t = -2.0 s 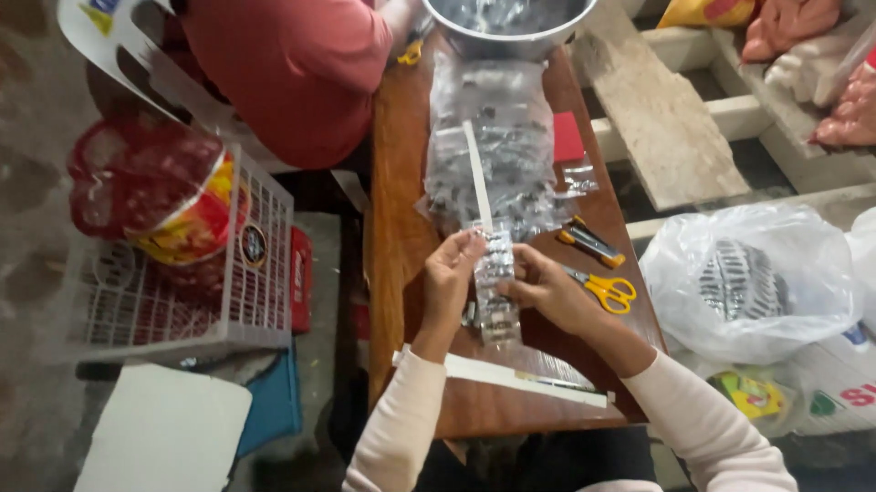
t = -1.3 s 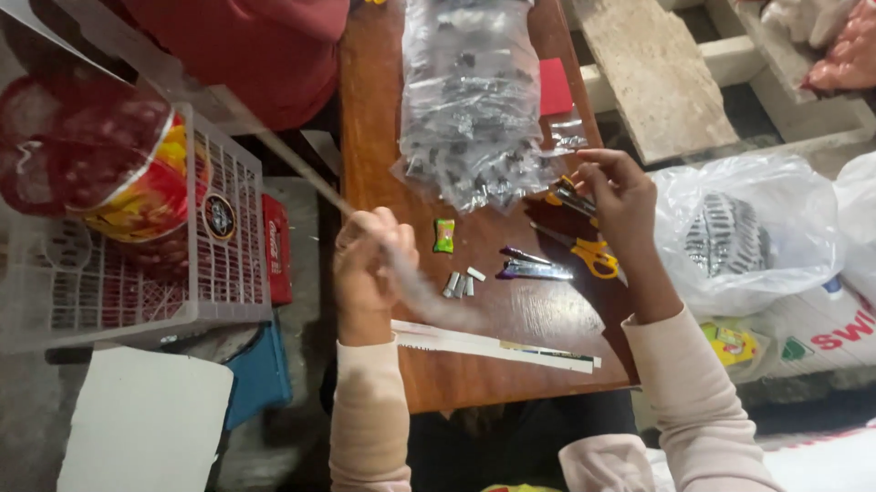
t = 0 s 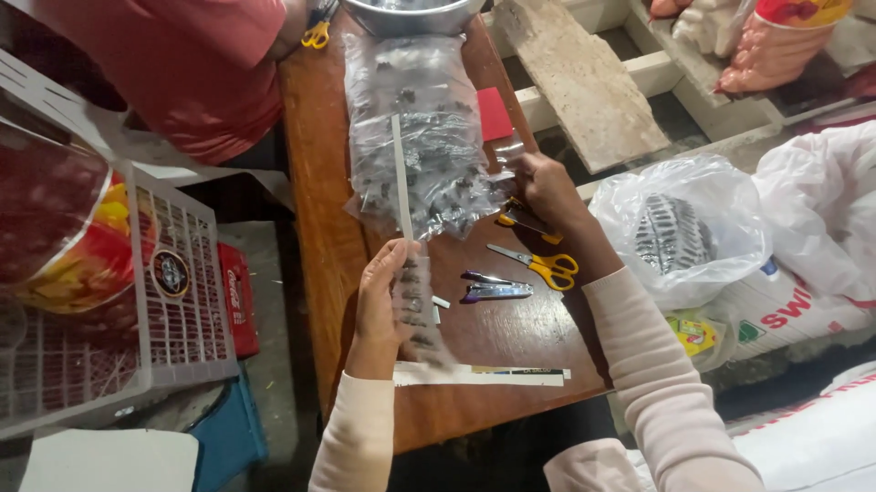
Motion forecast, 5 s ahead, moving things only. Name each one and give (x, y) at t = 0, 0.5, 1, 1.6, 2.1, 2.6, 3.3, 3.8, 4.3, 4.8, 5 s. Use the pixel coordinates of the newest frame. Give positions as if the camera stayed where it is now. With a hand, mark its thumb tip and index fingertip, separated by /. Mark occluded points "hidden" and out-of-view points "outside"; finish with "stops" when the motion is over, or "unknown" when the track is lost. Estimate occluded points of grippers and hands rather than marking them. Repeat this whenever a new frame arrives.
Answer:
cardboard strip with attached sachets: (409, 243) (412, 246) (426, 248) (414, 244) (409, 244) (437, 248) (446, 250) (452, 249) (460, 252) stops
small clear sachet of dark spice: hidden (470, 188) (484, 200) (458, 244) (449, 236) (447, 256) (472, 228) (473, 231) (462, 252) stops
left hand: (403, 247)/(415, 249) (407, 247)/(417, 249) (424, 252)/(431, 257) (408, 246)/(420, 248) (404, 246)/(415, 245) (430, 249)/(436, 246) (435, 248)/(442, 242) (460, 267)/(450, 240) (470, 273)/(459, 242) (434, 264)/(454, 243) (454, 254)/(453, 242)
right hand: (513, 177)/(503, 171) (487, 193)/(479, 181) (477, 213)/(472, 194) (446, 253)/(447, 235) (479, 220)/(457, 205) (463, 250)/(456, 248) (480, 214)/(483, 211) (482, 218)/(485, 216) (455, 236)/(464, 228) stops

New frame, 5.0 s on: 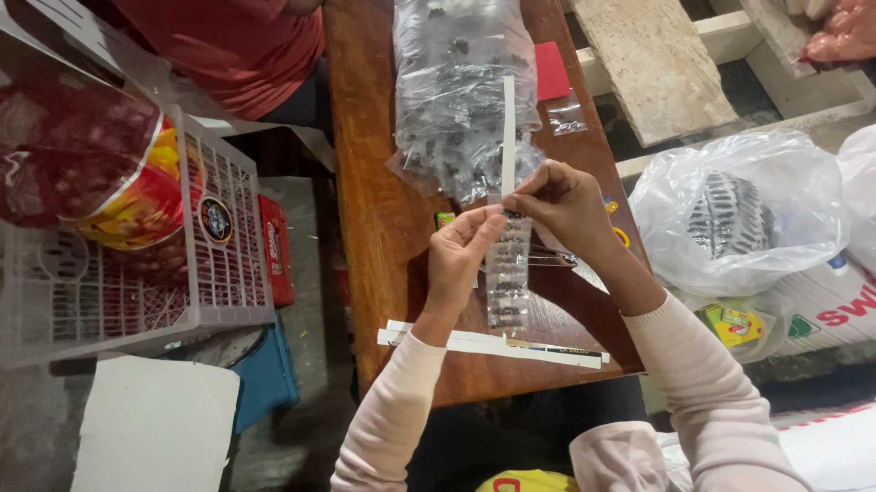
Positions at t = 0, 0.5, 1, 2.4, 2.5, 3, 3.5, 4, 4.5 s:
cardboard strip with attached sachets: (508, 216) (506, 218) (504, 215) (506, 213) (509, 217) (514, 226) (513, 226) (510, 228) (356, 225)
purple metal stapler: (550, 258) (550, 258) (550, 258) (561, 198) (559, 198) (540, 220) (538, 220) (534, 220) (517, 262)
left hand: (504, 216)/(502, 203) (505, 220)/(501, 208) (504, 219)/(499, 211) (505, 221)/(501, 213) (510, 221)/(503, 213) (514, 228)/(512, 219) (515, 230)/(513, 219) (504, 230)/(506, 218) (383, 230)/(369, 242)
right hand: (504, 203)/(517, 193) (502, 207)/(514, 197) (529, 180)/(527, 179) (539, 226)/(534, 177) (532, 233)/(531, 179) (511, 255)/(519, 207) (514, 247)/(516, 211) (508, 242)/(513, 210) (518, 294)/(526, 249)

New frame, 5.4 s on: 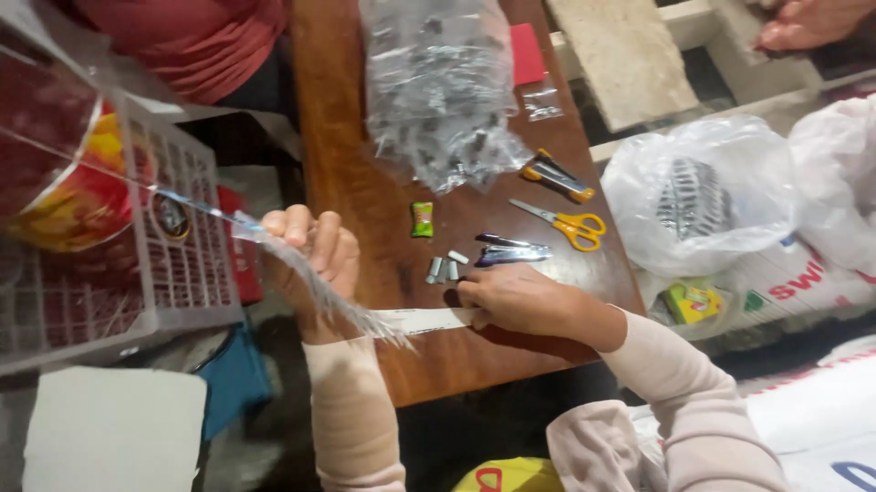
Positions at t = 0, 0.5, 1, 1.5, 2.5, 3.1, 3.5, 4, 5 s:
cardboard strip with attached sachets: (253, 230) (299, 172) (353, 179) (355, 177) (274, 200) (295, 194) (315, 179) (355, 174) (457, 186)
printed cardboard strip: (458, 317) (476, 315) stops
white cardboard strip: (452, 324) (476, 320) stops
bunch of staple strips: (446, 268) (446, 268) (446, 268) (446, 268) (437, 274) (436, 261) (444, 258) (466, 260) hidden
left hand: (273, 256)/(270, 229) (302, 173)/(299, 173) (353, 181)/(344, 176) (355, 181)/(349, 177) (275, 209)/(279, 206) (291, 200)/(300, 202) (316, 190)/(324, 206) (356, 186)/(359, 204) (461, 201)/(461, 197)
right hand: (478, 324)/(471, 301) (501, 213)/(493, 214) (538, 182)/(548, 149) (525, 186)/(531, 144) (453, 303)/(417, 272) (446, 255)/(434, 243) (437, 284)/(436, 278) (506, 167)/(503, 167) (521, 124)/(521, 119)

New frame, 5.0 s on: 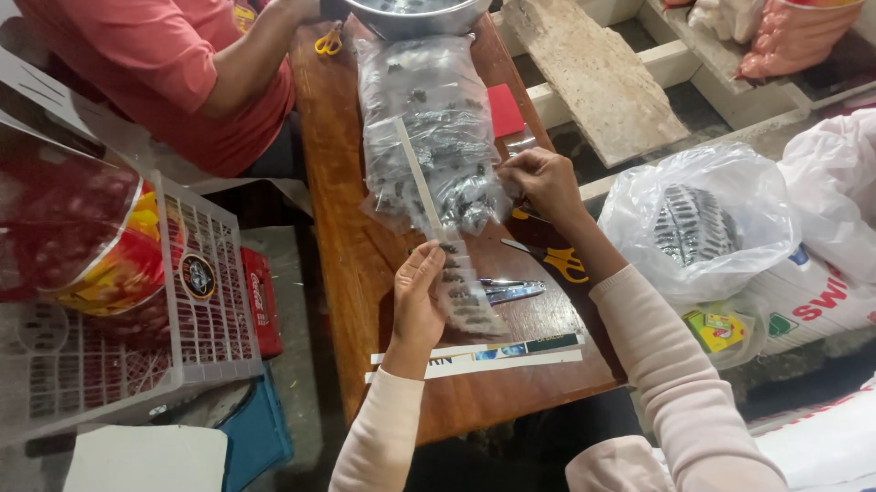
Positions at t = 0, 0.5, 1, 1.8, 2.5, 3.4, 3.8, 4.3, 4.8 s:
cardboard strip with attached sachets: (438, 235) (441, 246) (432, 251) (482, 249) (484, 250) (476, 259) stops
small clear sachet of dark spice: (498, 184) (493, 237) (465, 256) (487, 249) (484, 249) (473, 254) stops
left hand: (442, 248)/(443, 245) (440, 257)/(443, 252) (432, 255)/(435, 248) (483, 262)/(480, 253) (482, 262)/(478, 257) (477, 257)/(473, 252) stops
right hand: (498, 175)/(498, 170) (496, 211)/(492, 201) (478, 255)/(472, 225) (495, 235)/(494, 232) (473, 239)/(484, 223) (469, 247)/(473, 222) (472, 242)/(475, 236) stops

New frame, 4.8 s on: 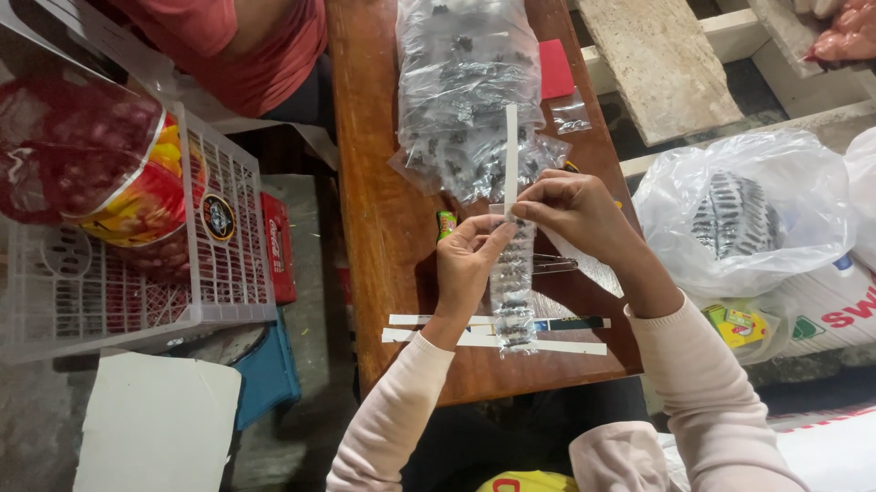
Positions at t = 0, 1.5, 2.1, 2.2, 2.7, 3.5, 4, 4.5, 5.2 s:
purple metal stapler: (553, 265) (553, 265) (553, 265) (553, 265) (553, 265) (553, 265) (553, 265) (553, 265) (569, 187)
left hand: (514, 229)/(508, 218) (516, 226)/(511, 218) (511, 223)/(504, 216) (499, 214)/(501, 208) (511, 223)/(504, 217) (508, 218)/(504, 214) (513, 223)/(506, 217) (509, 222)/(505, 216) (518, 227)/(514, 221)
right hand: (515, 211)/(517, 211) (532, 224)/(527, 218) (524, 220)/(523, 218) (525, 217)/(524, 217) (522, 219)/(520, 218) (525, 219)/(520, 219) (526, 217)/(521, 218) (541, 213)/(536, 210) (573, 221)/(564, 190)

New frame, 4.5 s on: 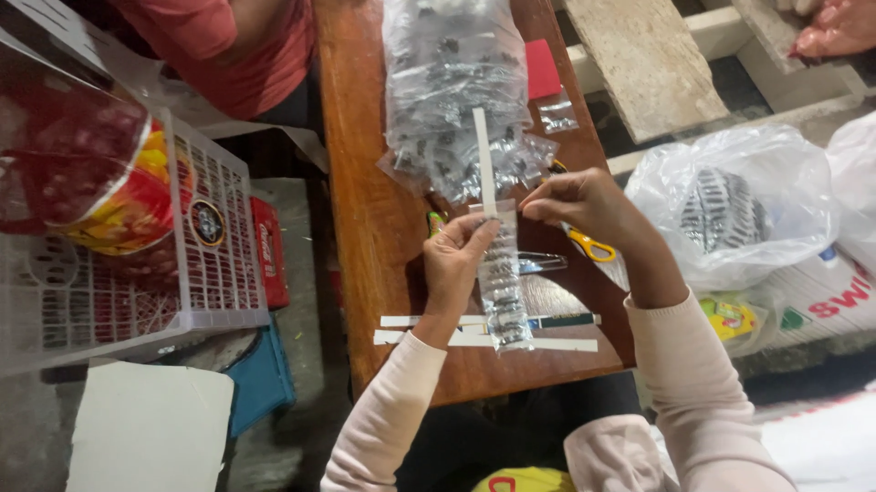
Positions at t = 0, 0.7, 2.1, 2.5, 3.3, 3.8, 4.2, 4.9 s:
cardboard strip with attached sachets: (493, 230) (501, 231) (505, 235) (507, 237) (508, 235) (345, 306) (239, 435) (403, 303)
purple metal stapler: (539, 264) (553, 186) (529, 225) (533, 225) (561, 214) (537, 277) (547, 270) (547, 270)
left hand: (496, 221)/(492, 216) (505, 226)/(501, 220) (503, 234)/(502, 221) (502, 236)/(505, 222) (514, 232)/(511, 221) (386, 319)/(378, 314) (232, 432)/(244, 424) (416, 307)/(409, 315)
right hand: (528, 211)/(523, 209) (560, 219)/(551, 189) (500, 253)/(514, 221) (509, 250)/(511, 212) (533, 235)/(538, 203) (536, 294)/(531, 249) (543, 357)/(534, 322) (483, 347)/(480, 338)

